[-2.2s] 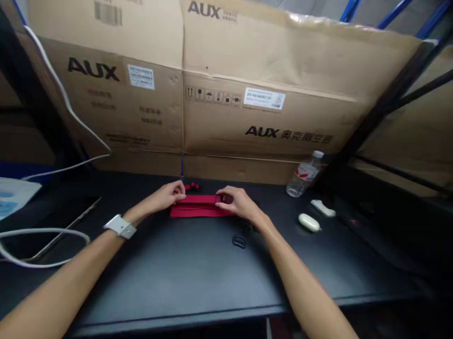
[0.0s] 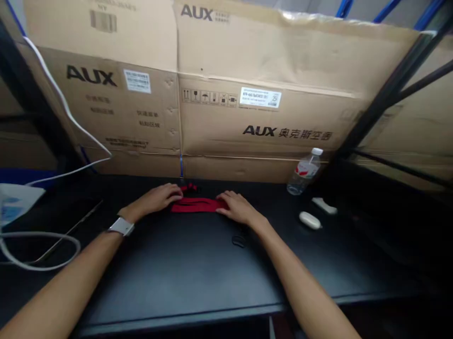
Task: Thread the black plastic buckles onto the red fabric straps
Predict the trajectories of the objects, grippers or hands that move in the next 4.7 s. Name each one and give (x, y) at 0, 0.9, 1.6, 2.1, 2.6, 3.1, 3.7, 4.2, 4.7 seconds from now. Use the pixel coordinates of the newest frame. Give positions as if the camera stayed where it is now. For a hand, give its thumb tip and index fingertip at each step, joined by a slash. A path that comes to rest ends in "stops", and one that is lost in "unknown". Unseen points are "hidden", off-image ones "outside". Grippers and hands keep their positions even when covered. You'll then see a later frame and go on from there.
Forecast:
red fabric strap: (188, 188) (183, 182) (203, 202) (198, 199) (197, 198) (201, 195) (203, 200) (207, 203) (204, 221)
black plastic buckle: (196, 188) hidden (206, 195) (202, 196) (202, 196) (224, 201) (230, 217) (231, 219) hidden
black plastic buckle: hidden hidden hidden hidden hidden hidden (187, 193) (190, 190) (202, 205)
left hand: (183, 196)/(182, 199) (185, 184)/(186, 184) (207, 199)/(204, 194) (199, 188)/(202, 195) (197, 188)/(198, 195) (186, 181)/(186, 187) (191, 187)/(192, 188) (188, 192)/(192, 183) (198, 210)/(198, 200)
right hand: (218, 211)/(217, 200) (206, 202)/(206, 191) (211, 198)/(207, 196) (208, 203)/(203, 203) (209, 203)/(202, 202) (227, 206)/(224, 203) (234, 223)/(229, 218) (234, 230)/(228, 221) (202, 216)/(198, 202)

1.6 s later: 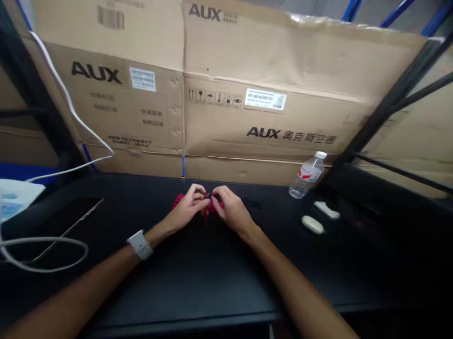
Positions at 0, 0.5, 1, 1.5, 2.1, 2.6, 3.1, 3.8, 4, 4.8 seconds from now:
red fabric strap: (206, 203) (202, 200) (200, 200) (204, 196) (206, 201) (211, 205) (207, 223) (202, 201) (202, 202) (206, 203)
black plastic buckle: (209, 196) (204, 197) (204, 198) (226, 203) (232, 219) (233, 221) hidden hidden hidden hidden
black plastic buckle: hidden hidden hidden hidden (190, 193) (192, 191) (205, 206) (228, 200) (232, 202) (244, 200)
left hand: (210, 200)/(206, 195) (202, 189)/(204, 196) (200, 189)/(200, 196) (189, 182)/(188, 187) (193, 188)/(195, 189) (191, 192)/(195, 184) (200, 211)/(201, 201) (183, 199)/(179, 194) (181, 203)/(178, 199) (185, 203)/(183, 197)
right hand: (214, 200)/(210, 198) (211, 204)/(206, 204) (211, 204)/(204, 204) (230, 208)/(226, 205) (236, 225)/(231, 220) (236, 233)/(230, 224) (205, 218)/(200, 203) (227, 205)/(225, 198) (230, 208)/(227, 202) (247, 201)/(246, 199)

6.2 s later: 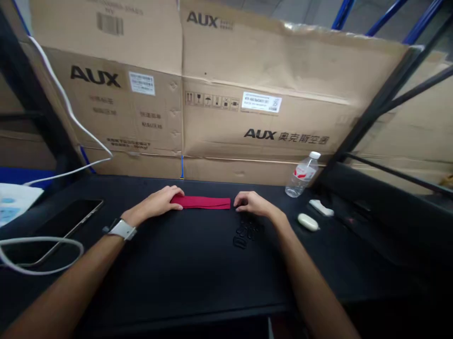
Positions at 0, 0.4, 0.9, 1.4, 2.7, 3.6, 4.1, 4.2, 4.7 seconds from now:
left hand: (183, 206)/(184, 198) (189, 201)/(189, 191) (191, 242)/(197, 217) (193, 245)/(200, 217) stops
right hand: (239, 210)/(236, 207) (225, 204)/(223, 199) (203, 246)/(205, 221) (206, 247)/(208, 218) (206, 247)/(208, 218) unknown

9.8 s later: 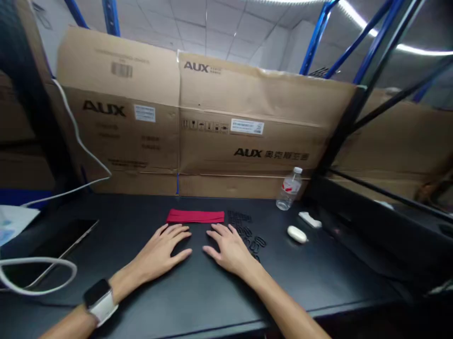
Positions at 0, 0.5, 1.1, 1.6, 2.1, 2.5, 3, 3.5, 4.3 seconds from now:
red fabric strap: (196, 216) (196, 216) (196, 216) (197, 213) (195, 213) (191, 212) (180, 215) (198, 226) (203, 218)
black plastic buckle: hidden hidden (234, 217) (240, 229) (217, 218) (211, 219) (212, 218) (202, 225) (222, 216)
left hand: (189, 252)/(194, 235) (181, 217)/(183, 213) (170, 221)/(178, 219) (171, 216)/(177, 218) (170, 215)/(176, 216) (173, 210)/(173, 209) (176, 200)/(176, 201) (197, 226)/(200, 222) (187, 220)/(185, 222)
right hand: (206, 247)/(207, 230) (235, 219)/(236, 219) (244, 236)/(240, 228) (241, 239)/(240, 229) (218, 216)/(218, 213) (213, 218)/(213, 214) (213, 214)/(212, 212) (204, 225)/(204, 218) (224, 215)/(222, 212)

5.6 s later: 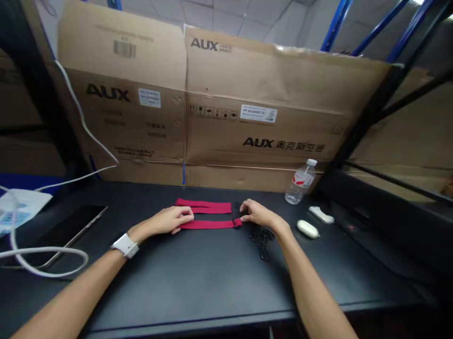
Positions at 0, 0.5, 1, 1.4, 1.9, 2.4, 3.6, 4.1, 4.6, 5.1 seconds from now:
red fabric strap: (210, 224) (212, 224) (207, 223) (202, 217) (204, 219) (200, 219) (204, 224) (204, 225) (203, 223) (200, 208)
black plastic buckle: (241, 209) (224, 206) (201, 217) (194, 215) (198, 218) (202, 220) (200, 219) (203, 219) (204, 220) (211, 210)
left hand: (195, 217)/(191, 223) (198, 213)/(197, 218) (203, 218)/(200, 221) (199, 207)/(195, 215) (202, 210)/(199, 218) (202, 214)/(200, 217) (203, 216)/(202, 220) (203, 218)/(202, 223) (205, 216)/(200, 220) (193, 204)/(188, 209)
right hand: (242, 220)/(241, 212) (227, 207)/(228, 203) (201, 225)/(202, 214) (205, 216)/(204, 218) (204, 216)/(204, 219) (205, 216)/(202, 214) (204, 223)/(205, 216) (202, 224)/(206, 213) (199, 228)/(202, 215) (209, 219)/(206, 208)

